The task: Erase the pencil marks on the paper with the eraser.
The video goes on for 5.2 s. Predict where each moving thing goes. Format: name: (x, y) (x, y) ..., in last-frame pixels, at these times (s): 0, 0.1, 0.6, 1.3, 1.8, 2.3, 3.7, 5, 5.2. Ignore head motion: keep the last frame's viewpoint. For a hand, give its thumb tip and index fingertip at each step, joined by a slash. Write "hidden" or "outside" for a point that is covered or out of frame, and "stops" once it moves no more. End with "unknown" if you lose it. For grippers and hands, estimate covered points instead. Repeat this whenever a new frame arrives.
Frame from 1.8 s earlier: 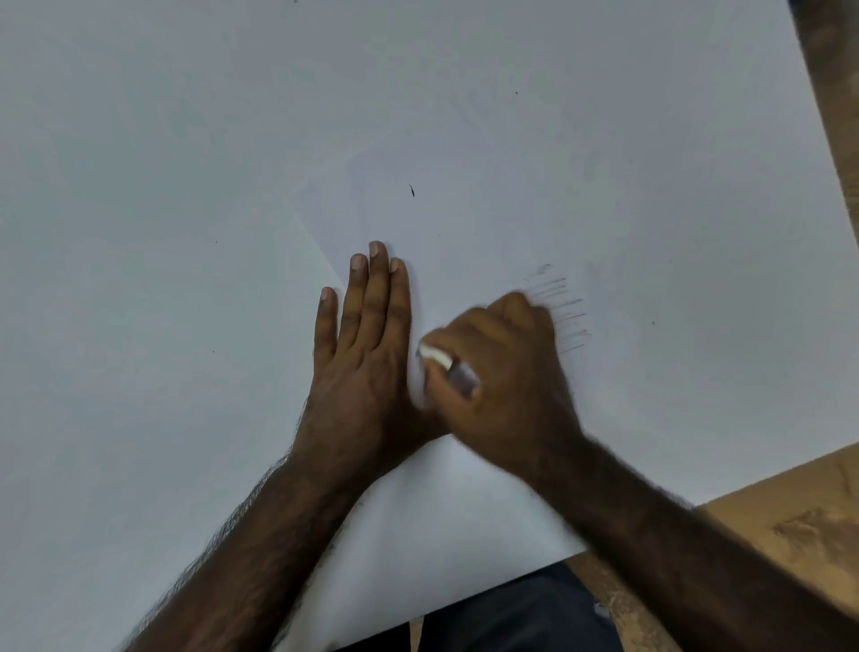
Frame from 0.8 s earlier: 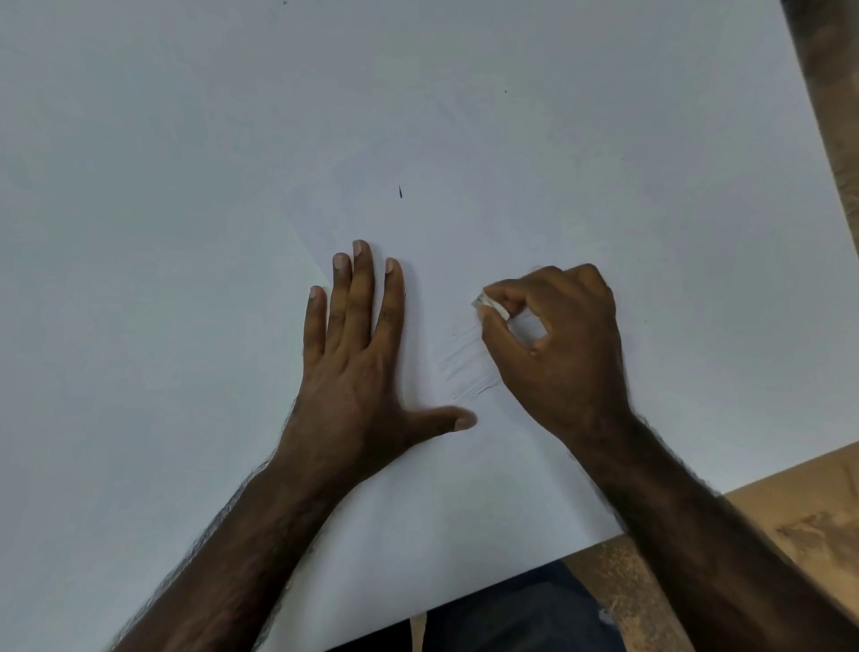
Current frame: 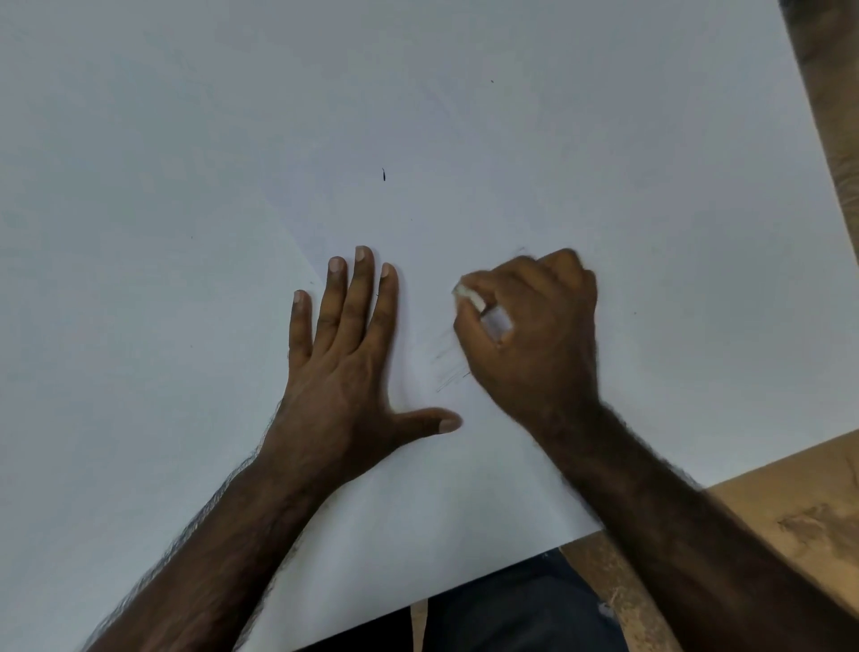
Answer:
small white eraser: (470, 296) (423, 365) (410, 379) (491, 274) (497, 279) (505, 284) (514, 277) (497, 348) (453, 398)
left hand: (464, 417)/(384, 266) (453, 405)/(385, 268) (446, 395)/(385, 268) (465, 417)/(385, 264) (465, 413)/(383, 263) (464, 416)/(383, 263) (464, 414)/(382, 264) (463, 440)/(407, 285) (461, 434)/(407, 289)
right hand: (473, 296)/(476, 290) (425, 361)/(429, 348) (409, 380)/(413, 362) (499, 273)/(498, 271) (503, 277)/(500, 276) (511, 284)/(506, 283) (519, 273)/(518, 273) (500, 347)/(501, 338) (452, 401)/(456, 385)

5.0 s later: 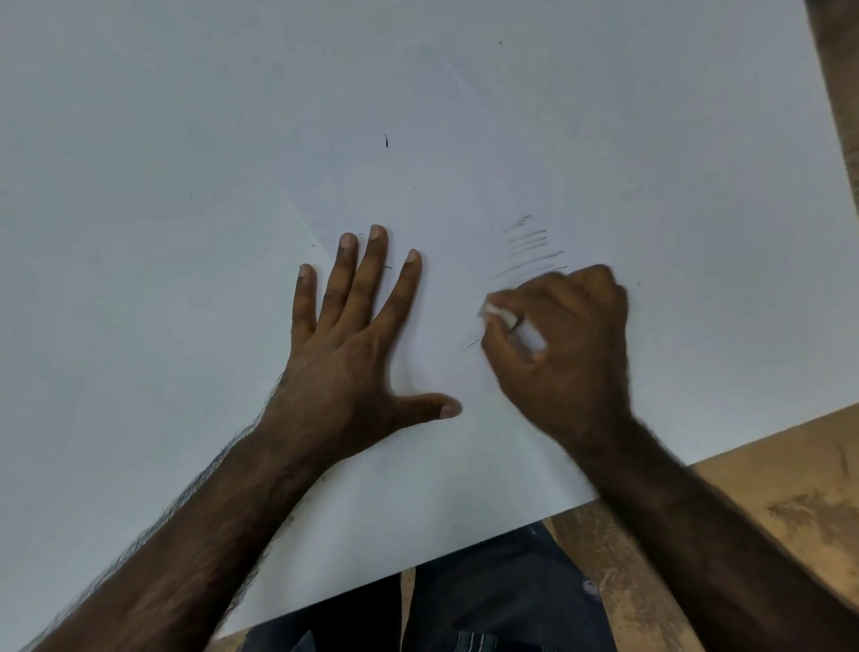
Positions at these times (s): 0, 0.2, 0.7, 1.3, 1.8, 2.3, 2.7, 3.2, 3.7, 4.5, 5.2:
small white eraser: (499, 315) (454, 365) (459, 376) (508, 298) (503, 303) (505, 314) (525, 306) (475, 370) (472, 365) (466, 374) (530, 260)
left hand: (464, 404)/(411, 249) (463, 399)/(410, 252) (464, 398)/(411, 252) (467, 404)/(412, 249) (484, 375)/(437, 238) (479, 391)/(430, 250) stops
right hand: (503, 313)/(504, 305) (454, 366)/(458, 352) (456, 378)/(461, 359) (512, 299)/(513, 293) (505, 305)/(508, 296) (507, 318)/(505, 308) (527, 307)/(525, 304) (477, 368)/(476, 353) (471, 371)/(469, 353) (464, 381)/(461, 365) (538, 257)/(534, 256)

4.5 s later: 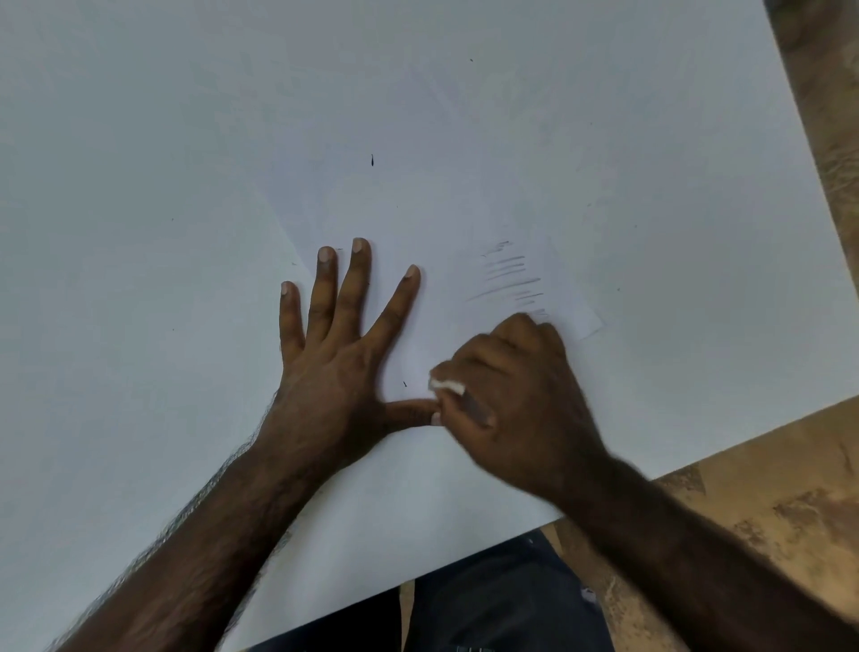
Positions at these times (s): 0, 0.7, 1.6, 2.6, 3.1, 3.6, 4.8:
small white eraser: (448, 386) (507, 270) (487, 267) (488, 262) (486, 240) (489, 212) (523, 266)
left hand: (454, 406)/(408, 268) (459, 409)/(408, 267) (459, 407)/(408, 267) (495, 351)/(431, 211) (496, 350)/(428, 207) (496, 349)/(427, 207) (507, 366)/(449, 228)
right hand: (446, 393)/(443, 377) (514, 267)/(512, 266) (494, 265)/(492, 262) (492, 264)/(493, 257) (492, 239)/(495, 232) (491, 211)/(495, 207) (532, 265)/(531, 258)

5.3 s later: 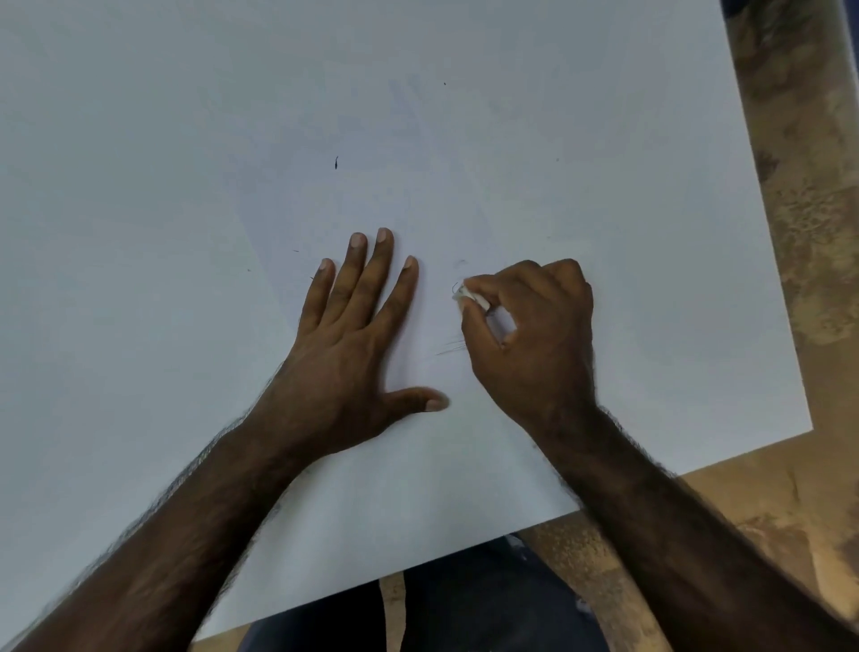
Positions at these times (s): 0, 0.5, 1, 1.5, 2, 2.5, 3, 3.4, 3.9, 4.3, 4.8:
small white eraser: (471, 296) (411, 371) (393, 394) (398, 389) (432, 378) (476, 344) (495, 336) (504, 318) (463, 342) (475, 321) (451, 334)
left hand: (454, 392)/(406, 253) (417, 408)/(391, 277) (415, 406)/(401, 279) (415, 408)/(401, 280) (422, 412)/(403, 280) (425, 417)/(404, 280) (452, 380)/(434, 263) (447, 380)/(433, 265) (447, 377)/(433, 265) (446, 379)/(433, 264) (444, 376)/(428, 260)
right hand: (474, 297)/(478, 289) (408, 375)/(416, 360) (392, 396)/(405, 385) (394, 393)/(408, 380) (426, 381)/(439, 368) (474, 346)/(481, 339) (496, 338)/(509, 330) (506, 315)/(518, 308) (461, 342)/(472, 334) (476, 321)/(482, 315) (452, 335)/(463, 326)

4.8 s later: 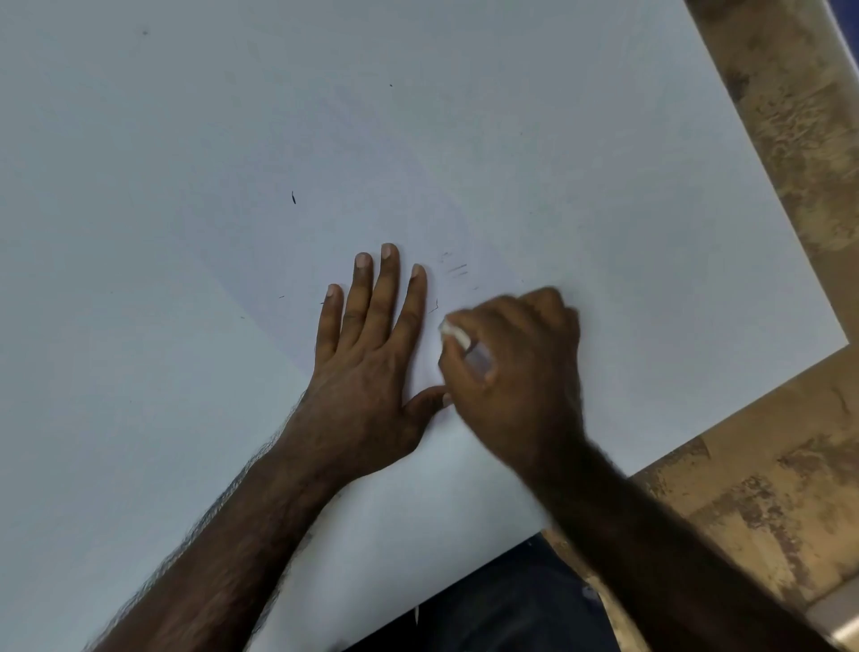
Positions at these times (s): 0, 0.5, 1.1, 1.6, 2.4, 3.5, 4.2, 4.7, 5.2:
small white eraser: (455, 333) (442, 342) (450, 303) (451, 291) (464, 257) (491, 323) (498, 333) (508, 317) (483, 326)
left hand: (457, 378)/(414, 266) (454, 380)/(404, 264) (455, 378)/(404, 264) (458, 377)/(403, 264) (459, 376)/(403, 259) (483, 361)/(430, 247) (491, 370)/(433, 248) stops
right hand: (456, 335)/(464, 322) (443, 341)/(450, 327) (453, 305)/(457, 294) (452, 293)/(457, 279) (469, 258)/(465, 250) (498, 328)/(493, 314) (499, 336)/(504, 325) (510, 319)/(510, 311) (483, 328)/(487, 315)

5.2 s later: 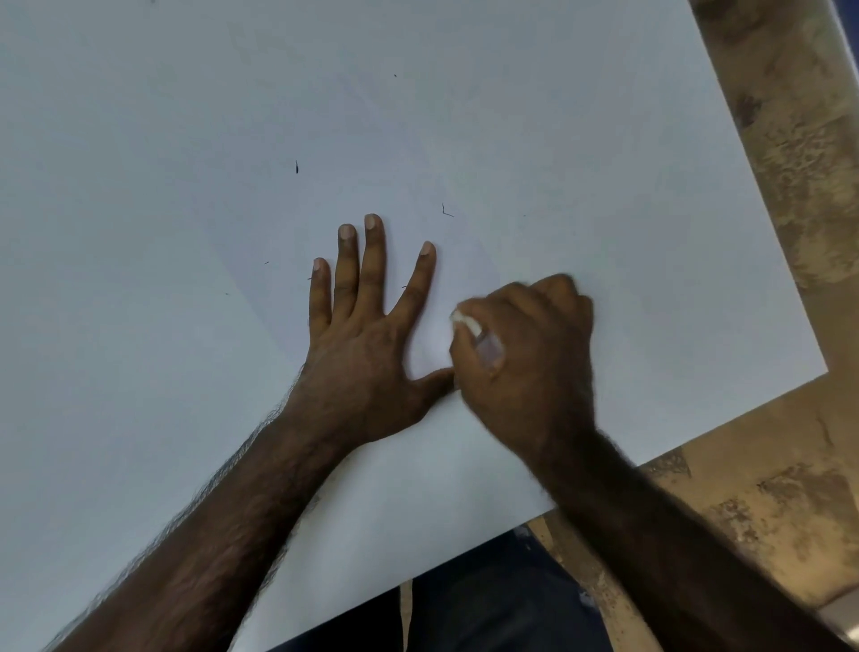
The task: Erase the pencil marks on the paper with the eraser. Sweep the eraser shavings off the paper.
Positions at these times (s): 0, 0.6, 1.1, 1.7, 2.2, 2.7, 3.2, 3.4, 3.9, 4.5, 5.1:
small white eraser: (467, 323) (489, 281) (449, 314) (450, 258) (446, 252) (485, 241) (481, 268) (480, 298) (457, 301) (470, 271) (296, 310)
left hand: (467, 363)/(424, 241) (471, 367)/(424, 241) (465, 364)/(419, 238) (472, 366)/(414, 237) (478, 367)/(408, 231) (472, 374)/(405, 230) (480, 258)/(503, 254) (460, 276)/(506, 290) (424, 301)/(461, 304) (406, 322)/(415, 366) (272, 296)/(307, 323)
right hand: (467, 325)/(473, 313) (493, 279)/(499, 268) (450, 317)/(456, 303) (452, 260)/(457, 247) (446, 250)/(450, 240) (501, 232)/(487, 235) (486, 273)/(477, 298) (483, 291)/(460, 317) (449, 312)/(466, 286) (463, 286)/(466, 260) (401, 325)/(417, 277)

